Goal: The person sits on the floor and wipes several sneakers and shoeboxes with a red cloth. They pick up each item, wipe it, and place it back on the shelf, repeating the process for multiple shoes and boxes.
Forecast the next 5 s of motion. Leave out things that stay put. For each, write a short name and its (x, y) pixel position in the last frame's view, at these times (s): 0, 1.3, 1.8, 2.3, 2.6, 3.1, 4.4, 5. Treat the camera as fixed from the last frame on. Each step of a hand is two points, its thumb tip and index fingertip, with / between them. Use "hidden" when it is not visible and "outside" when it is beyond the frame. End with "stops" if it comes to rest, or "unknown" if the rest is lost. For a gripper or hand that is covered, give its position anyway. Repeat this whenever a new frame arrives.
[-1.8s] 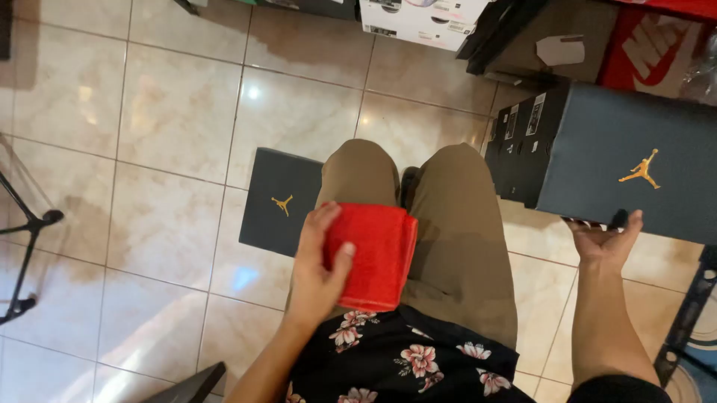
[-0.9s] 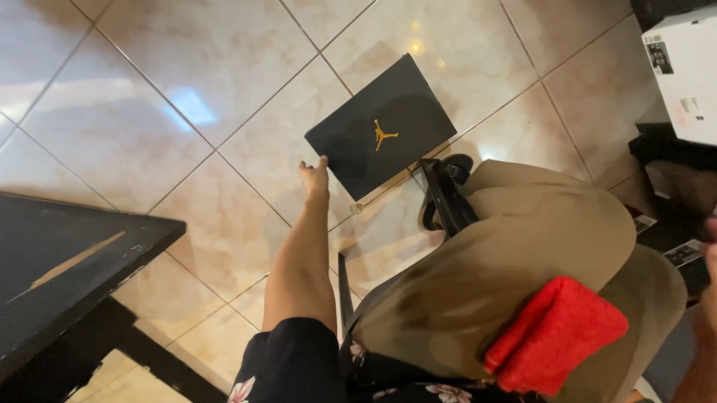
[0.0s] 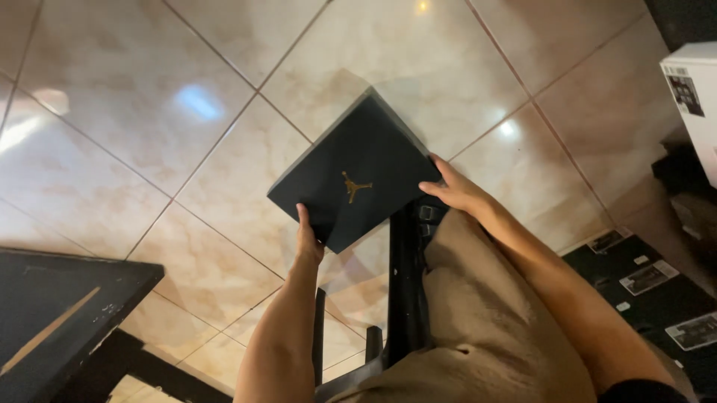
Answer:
black Jordan shoebox with gold logo: (354, 174) outside outside outside outside outside outside outside
left hand: (301, 199)/(309, 210) outside outside outside outside outside outside outside
right hand: (411, 188)/(424, 156) outside outside outside outside outside outside outside

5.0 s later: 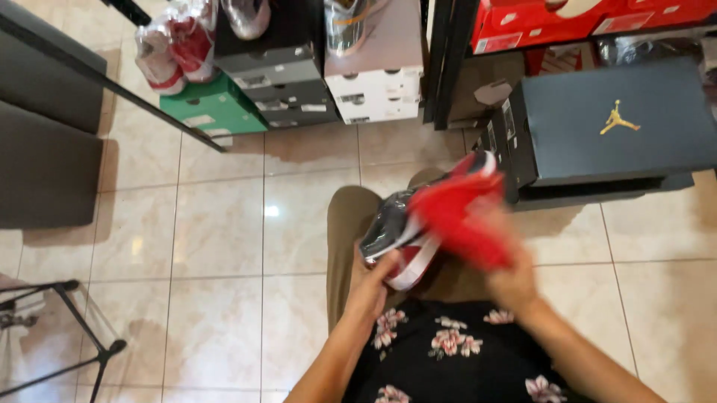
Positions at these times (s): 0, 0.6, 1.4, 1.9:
red folded cloth: (462, 218) (453, 251) (620, 220) (560, 271)
black and red plastic-wrapped sneaker: (420, 224) (450, 270) (528, 168) (633, 111)
left hand: (397, 251)/(378, 237) (440, 328)/(403, 262) (512, 216)/(467, 176) (598, 148)/(581, 100)
right hand: (475, 245)/(471, 219) (468, 285)/(455, 247) (626, 239)/(635, 225) (581, 275)/(568, 271)

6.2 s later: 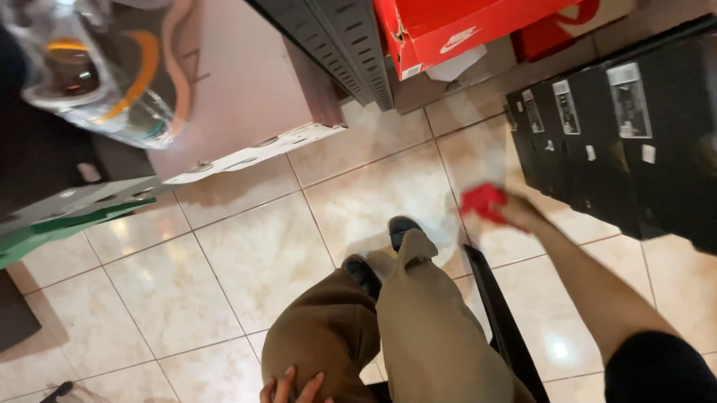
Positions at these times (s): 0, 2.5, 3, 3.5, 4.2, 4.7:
red folded cloth: (484, 203) hidden hidden (372, 287) outside outside
red Nike sneaker with white swoosh: hidden outside outside (3, 382) outside outside
left hand: (328, 392)/(319, 375) (36, 204)/outside (10, 205)/outside outside/(49, 397) outside outside

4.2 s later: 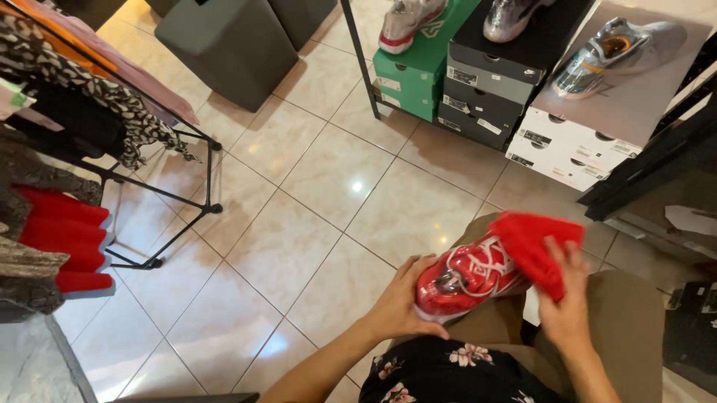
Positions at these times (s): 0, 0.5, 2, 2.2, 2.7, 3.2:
red folded cloth: (537, 246) (551, 233) (549, 238) (465, 287) (463, 272) (474, 277)
red Nike sneaker with white swoosh: (470, 278) (468, 270) (487, 281) (479, 259) (484, 266) (498, 278)
left hand: (445, 339)/(438, 256) (441, 285)/(448, 279) (450, 328)/(454, 272) (449, 317)/(425, 255) (414, 267)/(433, 285) (455, 346)/(439, 264)
right hand: (533, 279)/(547, 246) (534, 277)/(561, 238) (526, 271)/(544, 249) (491, 342)/(470, 287) (487, 308)/(469, 270) (502, 320)/(482, 276)

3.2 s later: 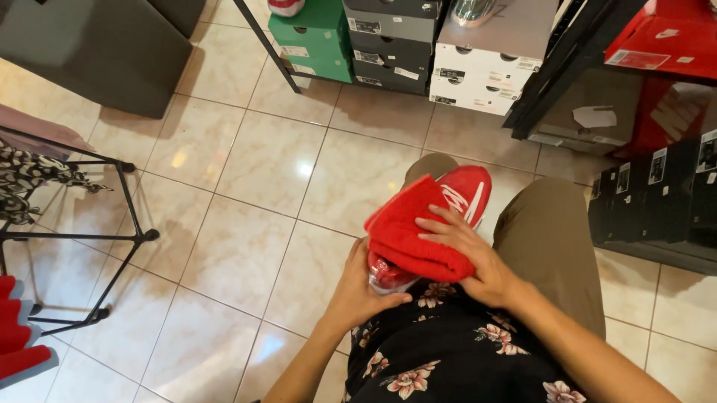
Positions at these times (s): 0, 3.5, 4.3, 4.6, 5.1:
red folded cloth: (417, 232) (589, 183) (463, 219) (428, 256) (412, 289)
red Nike sneaker with white swoosh: (435, 226) (516, 37) stops
white sneaker with red trim: (287, 7) (343, 123) (438, 276) (456, 247) (447, 236)
left hand: (416, 302)/(383, 229) (323, 168)/(287, 163) (423, 312)/(414, 277) (428, 298)/(389, 248) (376, 255)/(398, 262)
right hand: (453, 264)/(423, 228) (618, 181)/(620, 172) (503, 258)/(476, 214) (442, 300)/(430, 256) (438, 323)/(413, 289)

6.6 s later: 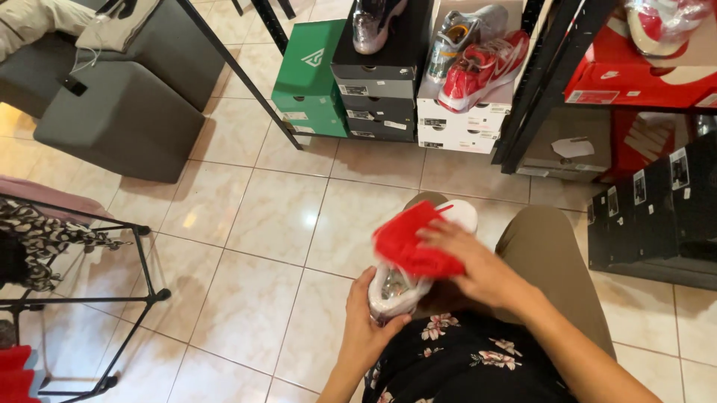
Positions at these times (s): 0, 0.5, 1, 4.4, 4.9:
red folded cloth: (417, 241) (445, 224) (526, 231) hidden hidden
white sneaker with red trim: (419, 264) (400, 266) (391, 96) (395, 38) (395, 38)
green shoebox with white logo: (310, 69) (310, 69) (310, 69) (293, 89) (269, 98)
left hand: (409, 318)/(374, 271) (397, 296)/(367, 265) (394, 136)/(355, 123) (290, 109)/(282, 129) (274, 141)/(282, 141)
right hand: (448, 270)/(423, 239) (478, 253)/(454, 218) (536, 252)/(535, 234) unknown

